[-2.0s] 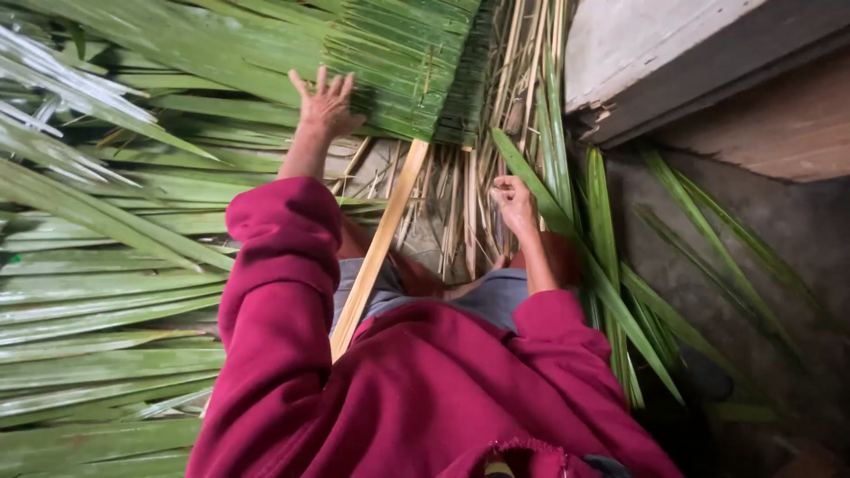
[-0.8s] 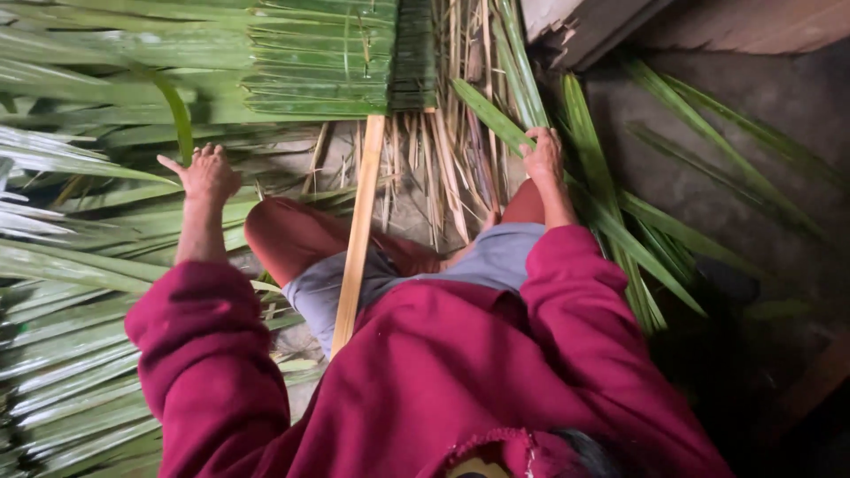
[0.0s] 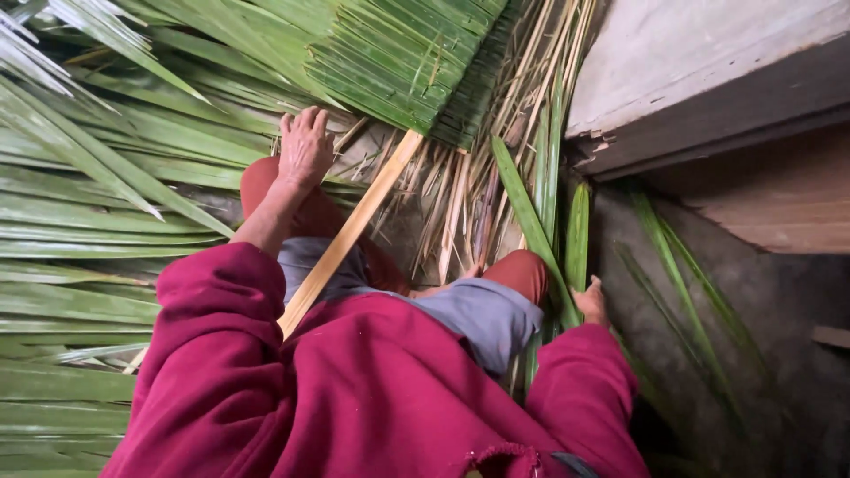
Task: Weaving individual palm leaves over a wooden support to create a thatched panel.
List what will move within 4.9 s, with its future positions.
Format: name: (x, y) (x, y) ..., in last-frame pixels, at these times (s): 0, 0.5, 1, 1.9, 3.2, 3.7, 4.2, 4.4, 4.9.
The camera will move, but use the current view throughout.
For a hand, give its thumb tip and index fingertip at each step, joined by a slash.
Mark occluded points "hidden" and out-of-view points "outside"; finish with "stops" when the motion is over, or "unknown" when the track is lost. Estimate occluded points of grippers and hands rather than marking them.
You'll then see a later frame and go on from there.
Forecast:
long green palm leaf: hidden (595, 225) (667, 241) (485, 210) (435, 210) stops
long green palm leaf: hidden hidden (678, 186) (534, 203) (452, 173) (446, 188) (454, 196) (480, 192) (475, 180)
bunch of green palm leaves: hidden hidden (616, 151) (464, 225) (385, 253) (372, 257) (388, 254) (380, 237) (400, 223)
left hand: (332, 137)/(326, 112) (316, 136)/(310, 109) (313, 134)/(304, 108) (419, 191)/(402, 155) (438, 193)/(433, 186) (448, 194)/(443, 180) (449, 200)/(437, 179) (448, 194)/(440, 186) (444, 188)/(433, 177)
right hand: (572, 288)/(594, 277) (591, 271)/(601, 261) (667, 228)/(686, 208) (528, 215)/(530, 169) (451, 203)/(466, 160) (436, 230)/(454, 173) (457, 223)/(465, 187) (478, 216)/(484, 178) (440, 231)/(455, 183)

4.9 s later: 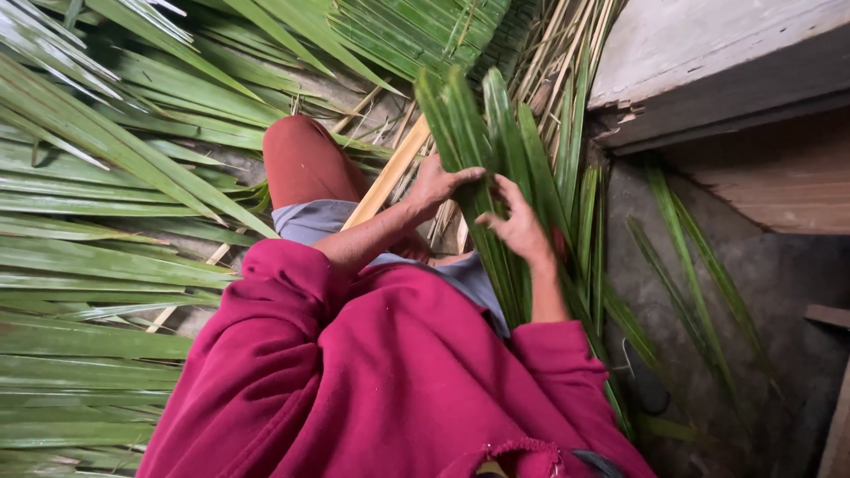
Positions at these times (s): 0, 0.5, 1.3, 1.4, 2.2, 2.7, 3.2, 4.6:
long green palm leaf: (475, 199) (475, 204) (475, 203) (477, 203) (473, 211) (475, 209) (485, 200) (471, 154)
long green palm leaf: (521, 173) (553, 177) (545, 176) (533, 184) (530, 180) (536, 184) (516, 185) (477, 152)
bunch of green palm leaves: (494, 193) (569, 183) stops
left hand: (489, 175)/(478, 162) (487, 179)/(476, 172) (477, 181)/(470, 176) (480, 182)/(469, 179) (477, 194)/(474, 180) (475, 194)/(472, 184) (487, 180)/(478, 173) (443, 109)/(445, 125)
right hand: (474, 218)/(497, 173) (561, 219)/(568, 205) (536, 189)/(546, 172) (527, 192)/(535, 176) (530, 186)/(540, 147) (543, 184)/(540, 158) (481, 216)/(501, 176) (465, 125)/(475, 89)

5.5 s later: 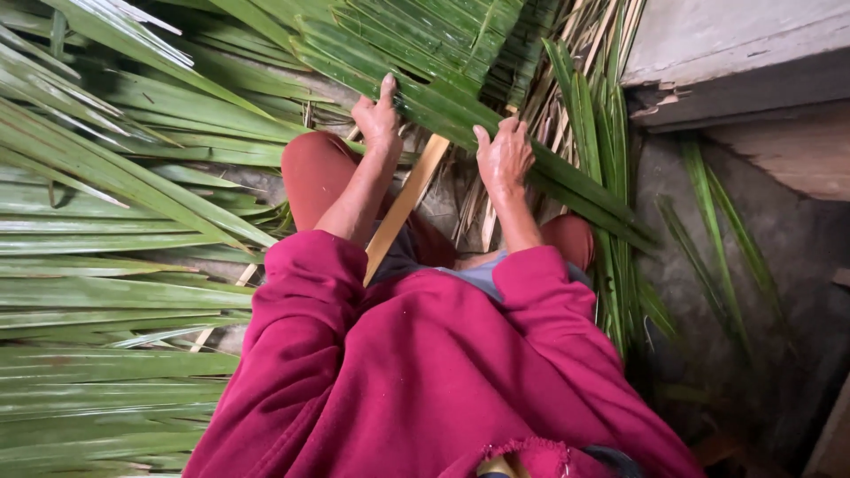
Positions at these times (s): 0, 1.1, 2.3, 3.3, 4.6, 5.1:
long green palm leaf: (471, 126) (479, 144) (490, 151) (484, 145) (363, 34) (340, 57)
long green palm leaf: (478, 119) (484, 137) (496, 146) (490, 140) (374, 31) (348, 49)
left hand: (390, 81)/(389, 86) (395, 85)/(391, 90) (436, 110)/(422, 115) (440, 96)/(427, 106) (410, 58)/(398, 69) (373, 53)/(369, 65)
right hand: (480, 127)/(504, 131) (448, 107)/(480, 135) (447, 105)/(475, 122) (453, 93)/(462, 107) (462, 112)/(450, 109) (455, 107)/(461, 112)

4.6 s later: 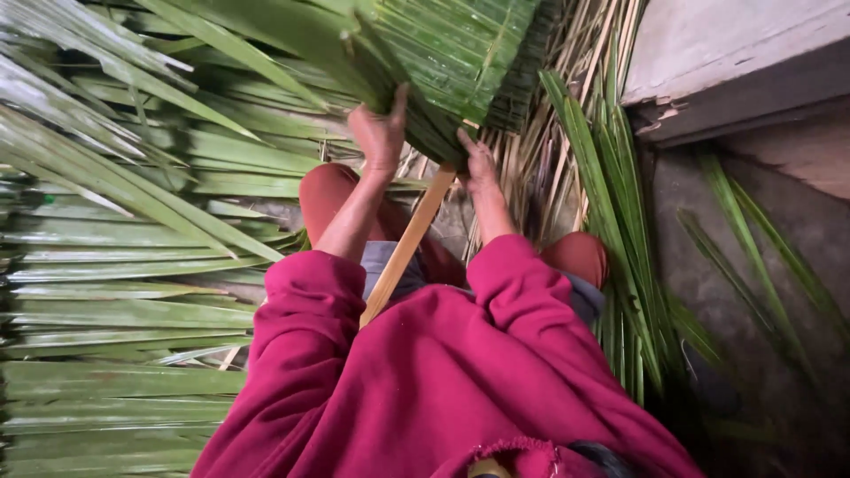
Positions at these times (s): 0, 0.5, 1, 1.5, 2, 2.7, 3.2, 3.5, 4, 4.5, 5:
thatched palm leaf panel on wooden slat: (454, 50) (454, 50) (454, 50) (454, 50) (454, 50) (446, 58) (448, 52) (442, 61) stops
long green palm leaf: (365, 73) (348, 95) (340, 133) (342, 115) (341, 99) (350, 87) (345, 64) (347, 90) (350, 93) (355, 85) (357, 92)
long green palm leaf: (375, 69) (355, 87) (347, 125) (347, 108) (346, 91) hidden hidden hidden hidden hidden hidden
left hand: (403, 89)/(395, 100) (374, 88)/(373, 99) (372, 115)/(369, 130) (373, 94)/(373, 115) (373, 86)/(378, 94) (385, 82)/(381, 87) (391, 72)/(377, 107) (382, 84)/(387, 110) (382, 87)/(384, 100) (382, 75)/(385, 89) (468, 103)/(442, 115)
right hand: (464, 134)/(453, 134) (458, 130)/(467, 136) (484, 124)/(484, 123) (486, 119)/(487, 121) (493, 106)/(476, 111) (492, 108)/(485, 110) (488, 106)/(475, 111) (484, 110)/(486, 111) (485, 110)/(479, 109) (477, 109)/(481, 115) (471, 107)/(482, 116)

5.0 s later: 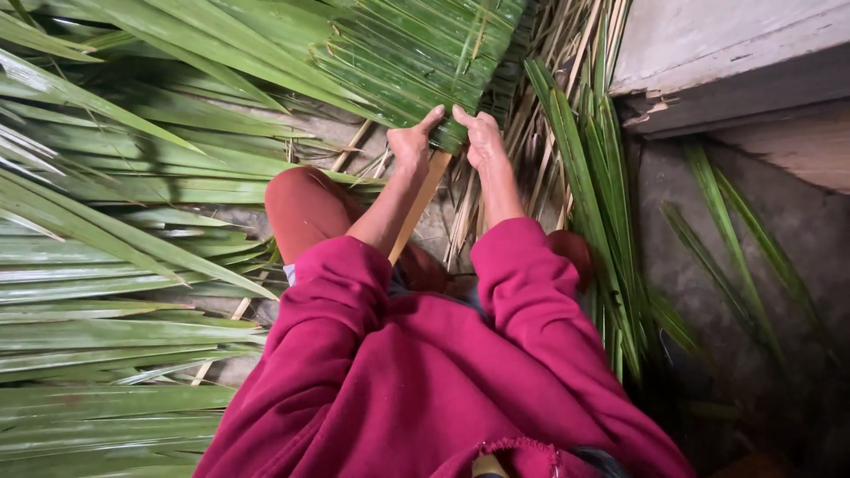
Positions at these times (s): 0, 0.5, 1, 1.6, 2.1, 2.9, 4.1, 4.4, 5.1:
thatched palm leaf panel on wooden slat: (420, 64) (415, 61) (417, 45) (423, 54) (420, 53) (424, 51) (431, 36) (427, 39) (427, 42)
thin green stitching strip: (470, 40) (470, 40) (469, 32) (476, 87) (466, 107) (462, 107) (458, 89) (459, 93) (453, 94)
left hand: (452, 103)/(425, 115) (440, 104)/(423, 114) (432, 107)/(432, 118) (434, 107)/(430, 119) (438, 107)/(424, 118) (438, 106)/(424, 115) (441, 89)/(425, 101) stops
right hand: (454, 107)/(465, 115) (446, 105)/(461, 114) (476, 49)/(478, 43) (463, 96)/(465, 96) (454, 105)/(458, 105) (448, 109)/(453, 112) (469, 116)/(465, 108) (464, 143)/(463, 137) (470, 123)/(457, 115)

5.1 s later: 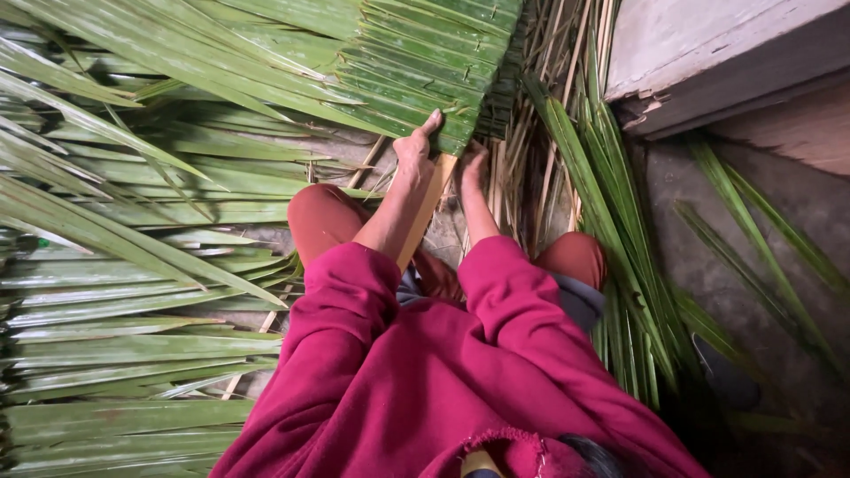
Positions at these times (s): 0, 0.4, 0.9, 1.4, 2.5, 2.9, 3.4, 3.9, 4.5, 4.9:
thin green stitching strip: (453, 113) (453, 114) (453, 115) hidden (445, 129) (444, 128) (444, 145) (439, 165) (470, 109) (471, 93)
left hand: (440, 109)/(428, 122) (438, 113)/(427, 125) (436, 116)/(425, 128) (433, 117)/(424, 129) (427, 133)/(417, 144) (407, 156)/(426, 117) (426, 157)/(437, 120) (427, 155)/(437, 122) (443, 145)/(442, 113) (439, 140)/(441, 107)
right hand: (477, 140)/(464, 132) (461, 136)/(456, 133) (462, 139)/(460, 132) (443, 136)/(448, 131) (435, 139)/(442, 128) (440, 137)/(440, 129) (440, 155)/(439, 155) (429, 183)/(429, 183) (492, 93)/(491, 76) (478, 89)/(472, 88)

